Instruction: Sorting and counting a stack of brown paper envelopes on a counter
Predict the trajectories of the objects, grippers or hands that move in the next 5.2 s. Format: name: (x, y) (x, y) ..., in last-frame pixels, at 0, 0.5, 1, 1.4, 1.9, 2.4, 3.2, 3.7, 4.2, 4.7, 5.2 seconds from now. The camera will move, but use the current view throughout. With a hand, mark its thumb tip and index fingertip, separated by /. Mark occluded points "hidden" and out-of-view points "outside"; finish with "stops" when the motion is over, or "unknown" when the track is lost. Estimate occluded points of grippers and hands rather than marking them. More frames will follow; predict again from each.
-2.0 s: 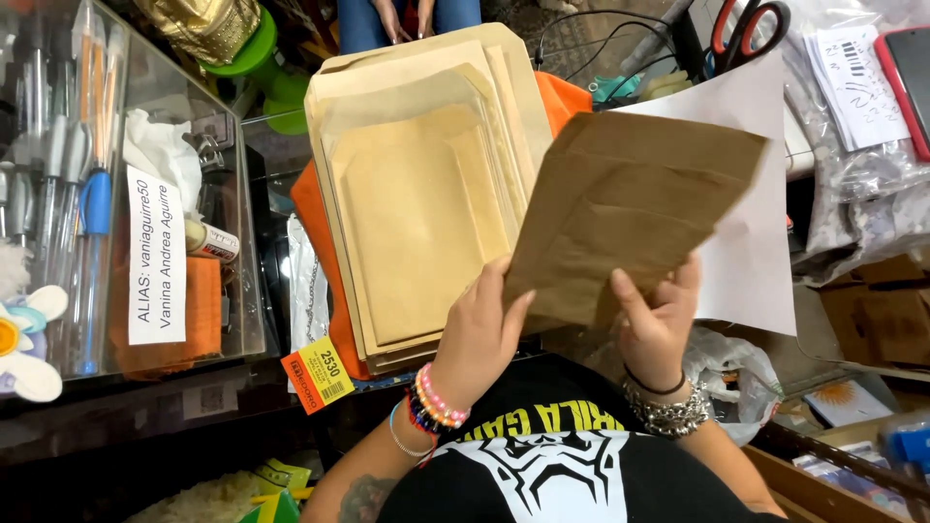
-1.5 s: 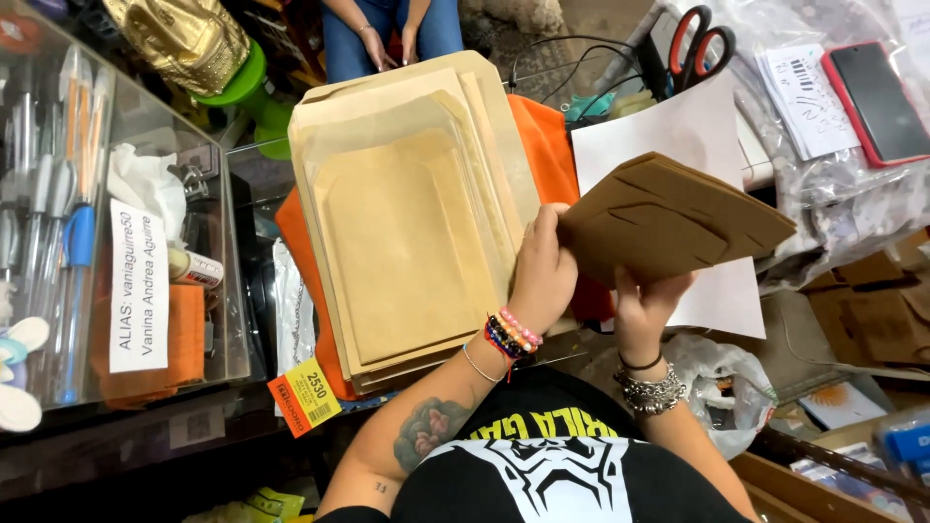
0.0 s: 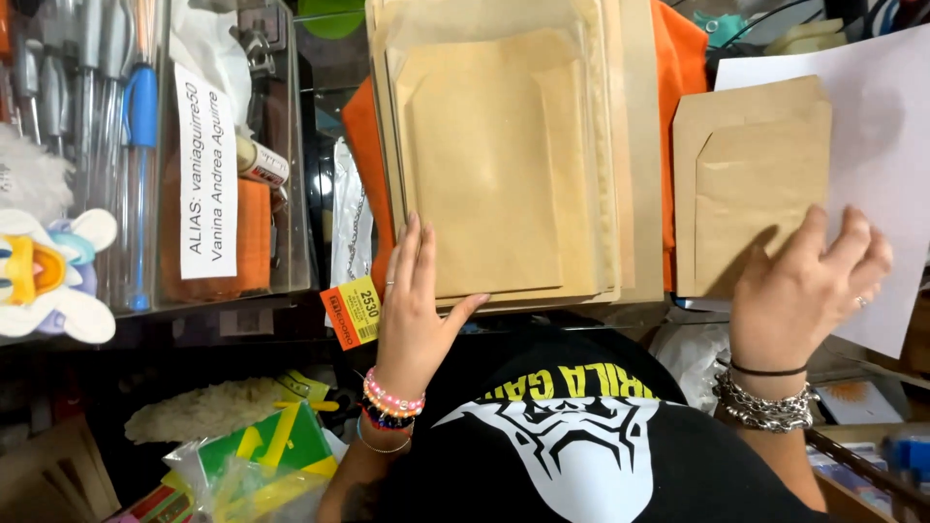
bunch of yellow-tan envelopes: (482, 182) (482, 182) (444, 160) (391, 163) (421, 159) (507, 194) (581, 192) (602, 215) (635, 139) (543, 204) (604, 285)
left hand: (486, 294)/(430, 223) (492, 292)/(436, 219) (433, 263)/(432, 234) (412, 269)/(407, 246) (421, 266)/(436, 243) (433, 289)/(453, 218) (494, 254)/(474, 212) (536, 270)/(523, 218) (564, 277)/(547, 209) (490, 239)/(478, 284) (581, 331)/(555, 352)
right hand: (783, 231)/(815, 217) (603, 276)/(579, 224) (516, 307)/(469, 266) (591, 267)/(577, 213) (614, 220)/(566, 205) (583, 233)/(558, 195) (639, 221)/(633, 197) (663, 237)/(670, 208) (742, 248)/(761, 206) (624, 234)/(668, 163) (642, 268)/(612, 253)

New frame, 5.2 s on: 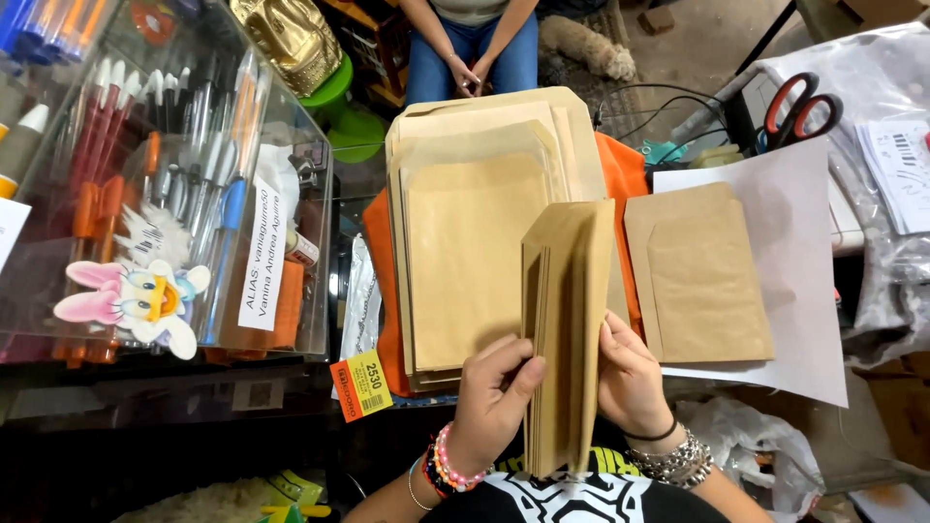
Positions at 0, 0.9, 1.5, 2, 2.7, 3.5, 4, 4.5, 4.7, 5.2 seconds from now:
bunch of yellow-tan envelopes: (567, 334) (607, 356) (605, 336) (603, 331) (599, 326) (604, 315) (608, 310) (607, 307) (610, 304) (602, 304)
left hand: (543, 360)/(527, 386) (593, 394)/(581, 326) (594, 378)/(583, 339) (614, 393)/(582, 345) (601, 377)/(579, 340) (573, 348)/(582, 311) (587, 349)/(580, 305) (600, 354)/(594, 322) (573, 341)/(599, 305) (599, 360)/(593, 311)
right hand: (602, 325)/(577, 314) (611, 334)/(581, 315) (628, 341)/(612, 319) (631, 332)/(614, 308) (633, 329)/(616, 309) (632, 320)/(611, 311) (636, 316)/(613, 303) (639, 316)/(622, 299) (640, 314)/(624, 294) (634, 314)/(616, 293)

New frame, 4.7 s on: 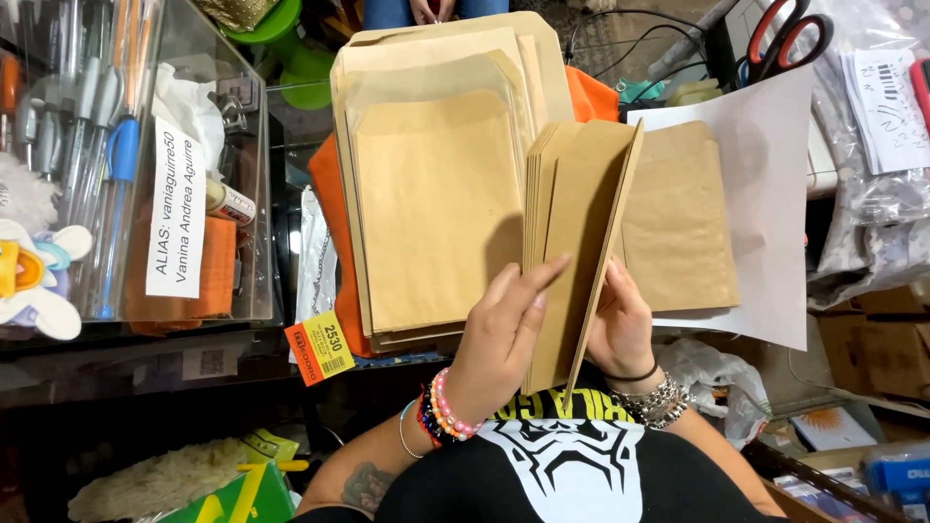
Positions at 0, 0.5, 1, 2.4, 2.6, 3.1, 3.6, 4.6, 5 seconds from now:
small brown envelope: (680, 230) (680, 230) (680, 230) (680, 230) (680, 230) (680, 230) (680, 225) (732, 230) (520, 265)
bunch of brown envelopes: (674, 216) (674, 216) (674, 216) (674, 216) (674, 216) (674, 216) (669, 210) (722, 202) (507, 251)
bunch of yellow-tan envelopes: (578, 254) (570, 254) (566, 258) (599, 203) (530, 197) (615, 174) (515, 233) (492, 253) (488, 260)
left hand: (537, 296)/(564, 257) (563, 316)/(558, 263) (554, 326)/(548, 273) (496, 284)/(484, 220) (464, 242)/(459, 200) (569, 263)/(549, 215) (473, 295)/(456, 254) (449, 312)/(432, 256) (443, 294)/(430, 250)
right hand: (610, 263)/(595, 243) (605, 264)/(587, 242) (602, 268)/(586, 246) (607, 250)/(620, 214) (558, 224)/(568, 192) (658, 256)/(670, 210) (685, 268)/(728, 269) (757, 298)/(769, 276) (570, 318)/(571, 293)

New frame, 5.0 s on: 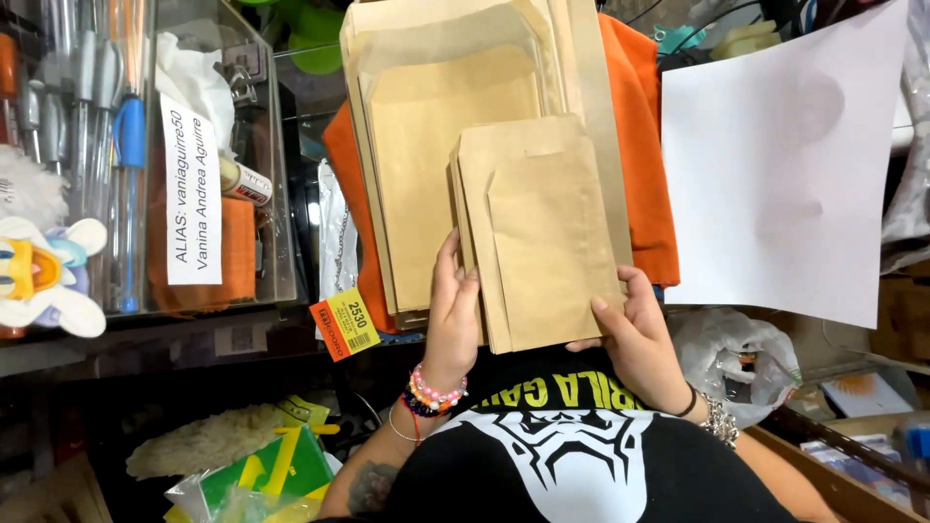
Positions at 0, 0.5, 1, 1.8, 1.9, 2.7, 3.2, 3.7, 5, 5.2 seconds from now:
small brown envelope: (552, 247) (546, 248) (542, 235) (541, 235) (543, 242) (552, 227) (537, 229) (739, 193) (700, 201) (699, 192)
bunch of brown envelopes: (538, 232) (535, 231) (530, 216) (527, 211) (527, 211) hidden hidden hidden hidden hidden
bunch of yellow-tan envelopes: (516, 240) (512, 239) (360, 251) (394, 291) (414, 271) (509, 215) (524, 216) (747, 208) (690, 187) (688, 183)
left hand: (470, 276)/(455, 230) (463, 273)/(449, 227) (333, 323)/(287, 276) (324, 348)/(303, 291) (346, 334)/(323, 277) (470, 259)/(455, 216) (490, 269)/(459, 229) (624, 205)/(635, 188) (452, 306)/(397, 247) (456, 310)/(398, 251)
right hand: (603, 299)/(604, 272) (597, 301)/(593, 269) (591, 275)/(583, 249) (549, 192)/(575, 158) (552, 185)/(575, 170) (594, 154)/(603, 142) (578, 238)/(572, 221) (717, 219)/(738, 188) (733, 214)/(767, 171) (719, 212)/(753, 174)

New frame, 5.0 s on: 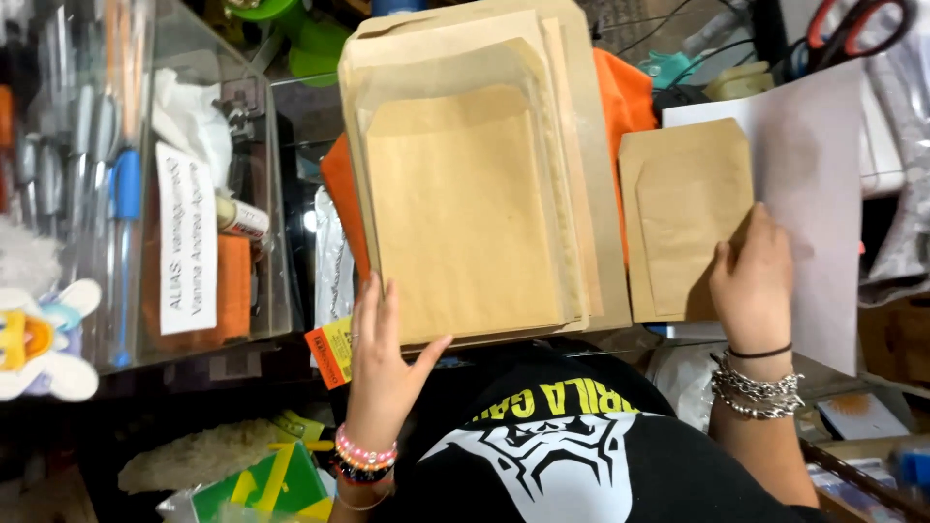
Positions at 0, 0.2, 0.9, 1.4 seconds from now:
left hand: (446, 336)/(392, 278) (450, 340)/(393, 281) (435, 341)/(376, 292) (408, 343)/(388, 313)
right hand: (727, 246)/(760, 205) (713, 246)/(746, 211) (506, 333)/(508, 289) (413, 346)/(418, 296)

